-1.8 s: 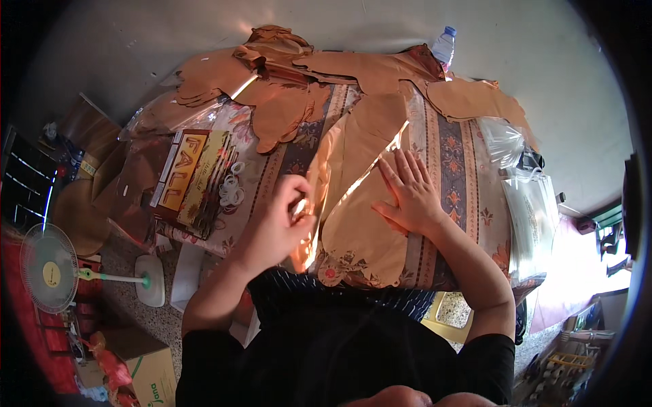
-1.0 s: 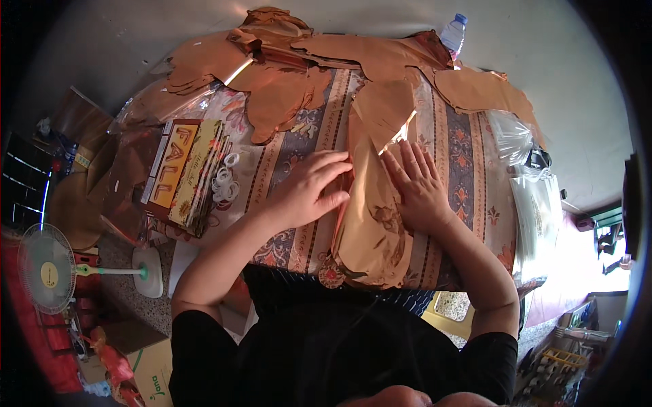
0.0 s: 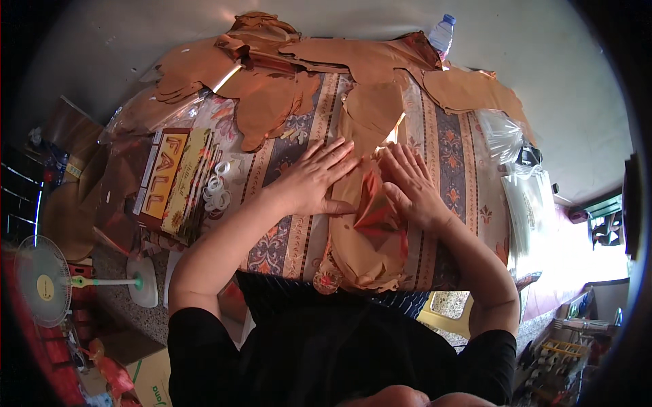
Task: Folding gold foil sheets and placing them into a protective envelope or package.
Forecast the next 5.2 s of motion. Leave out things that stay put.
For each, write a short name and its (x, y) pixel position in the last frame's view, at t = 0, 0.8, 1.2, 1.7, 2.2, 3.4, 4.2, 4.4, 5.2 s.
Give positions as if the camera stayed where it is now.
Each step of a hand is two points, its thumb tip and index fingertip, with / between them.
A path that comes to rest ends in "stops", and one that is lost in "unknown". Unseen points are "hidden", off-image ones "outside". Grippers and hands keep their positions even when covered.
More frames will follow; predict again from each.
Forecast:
gold foil sheet: (370, 187) (368, 190) (368, 190) (369, 189) (368, 186) (371, 184) (369, 188) (368, 190) (372, 213)
right hand: (385, 189)/(387, 150) (381, 201)/(379, 155) (382, 200)/(380, 156) (380, 201)/(377, 157) (381, 202)/(376, 159) (379, 204)/(375, 161) (383, 199)/(379, 155) (383, 198)/(376, 157) unknown

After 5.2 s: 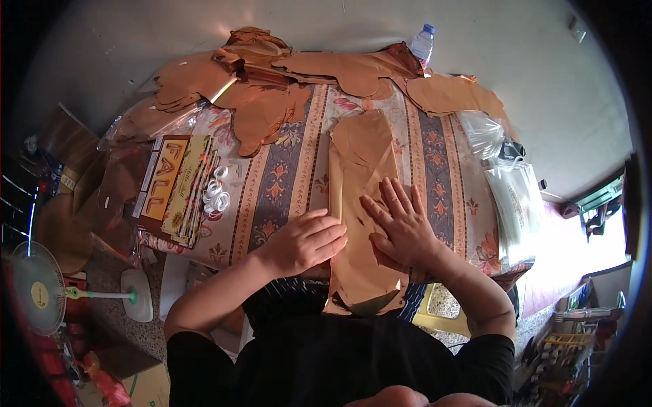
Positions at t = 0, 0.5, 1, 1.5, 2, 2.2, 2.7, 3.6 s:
gold foil sheet: (364, 209) (366, 212) (366, 213) (365, 164) (364, 167) stops
left hand: (331, 248)/(344, 239) (332, 237)/(344, 230) (331, 234)/(341, 224) (340, 199)/(338, 197) (316, 186)/(321, 173) (318, 192)/(329, 179) (328, 187)/(333, 168) (323, 202)/(327, 191)

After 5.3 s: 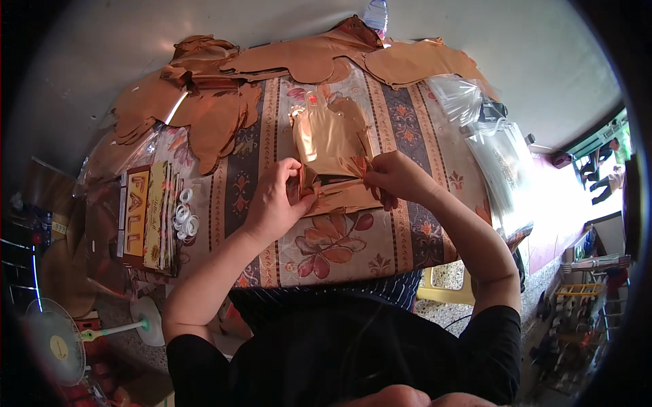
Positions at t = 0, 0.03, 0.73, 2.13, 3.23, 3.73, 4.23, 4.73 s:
left hand: (311, 197)/(298, 165) (311, 197)/(298, 165) (308, 195)/(296, 162) (320, 201)/(327, 190) (300, 231)/(315, 195) (316, 192)/(324, 166) (324, 197)/(328, 159) (325, 203)/(327, 160)
right hand: (365, 175)/(374, 188) (365, 175)/(374, 188) (383, 181)/(374, 165) (374, 189)/(371, 167) (351, 222)/(341, 172) (350, 222)/(342, 173) (360, 217)/(354, 164) (356, 192)/(350, 153)

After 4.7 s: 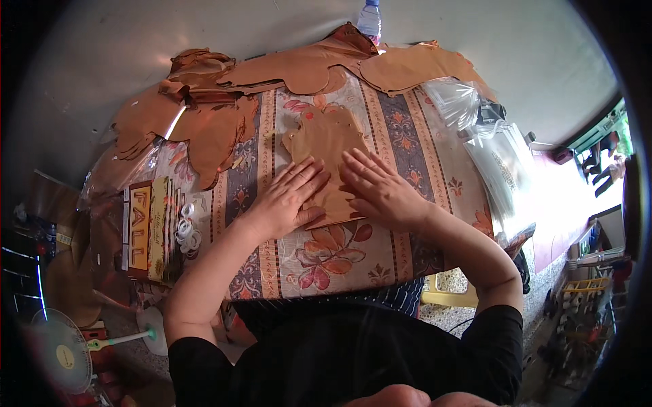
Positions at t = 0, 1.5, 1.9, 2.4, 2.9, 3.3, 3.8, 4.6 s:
left hand: (325, 213)/(325, 170) (325, 206)/(325, 168) (325, 205)/(327, 170) (292, 160)/(284, 149) (302, 151)/(297, 153) (288, 156)/(295, 150) (297, 168)/(303, 167) (298, 178)/(301, 181)
right hand: (355, 202)/(347, 162) (363, 170)/(365, 145) (354, 146)/(368, 139) (358, 150)/(367, 145) (363, 147)/(368, 143) (361, 147)/(367, 143) (364, 149)/(366, 142) (366, 152)/(360, 138)

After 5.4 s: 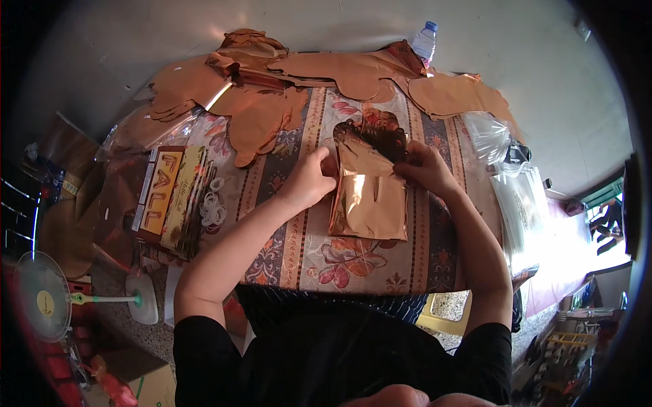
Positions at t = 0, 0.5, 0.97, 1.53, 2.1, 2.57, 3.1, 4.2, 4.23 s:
gold foil sheet: (370, 181) (370, 180) (369, 185) (367, 190) (367, 210) (372, 212) (367, 216) (358, 215) (358, 215)
left hand: (334, 176)/(332, 168) (334, 170)/(332, 172) (341, 171)/(336, 160) (337, 170)/(332, 170) (330, 186)/(335, 180) (354, 234)/(362, 209) (351, 237)/(360, 213) (323, 215)/(333, 201) (327, 208)/(337, 195)
right hand: (397, 169)/(399, 159) (394, 168)/(401, 160) (394, 170)/(404, 164) (392, 174)/(396, 166) (396, 195)/(398, 186) (400, 205)/(400, 195) (380, 207)/(374, 179) (365, 223)/(371, 180) (365, 223)/(371, 180)

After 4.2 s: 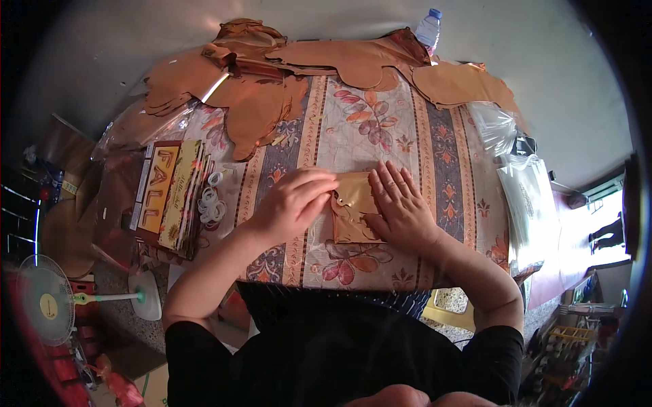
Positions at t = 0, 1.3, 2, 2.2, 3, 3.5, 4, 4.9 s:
left hand: (330, 201)/(340, 187) (342, 197)/(344, 194) (338, 204)/(341, 199) (334, 206)/(346, 197) (358, 204)/(356, 191) (356, 235)/(367, 188) stops
right hand: (369, 216)/(375, 172) (373, 214)/(377, 171) (372, 215)/(376, 171) (371, 216)/(377, 171) (369, 218)/(375, 173) (368, 218)/(375, 172) (419, 178)/(413, 169) (373, 213)/(378, 171)

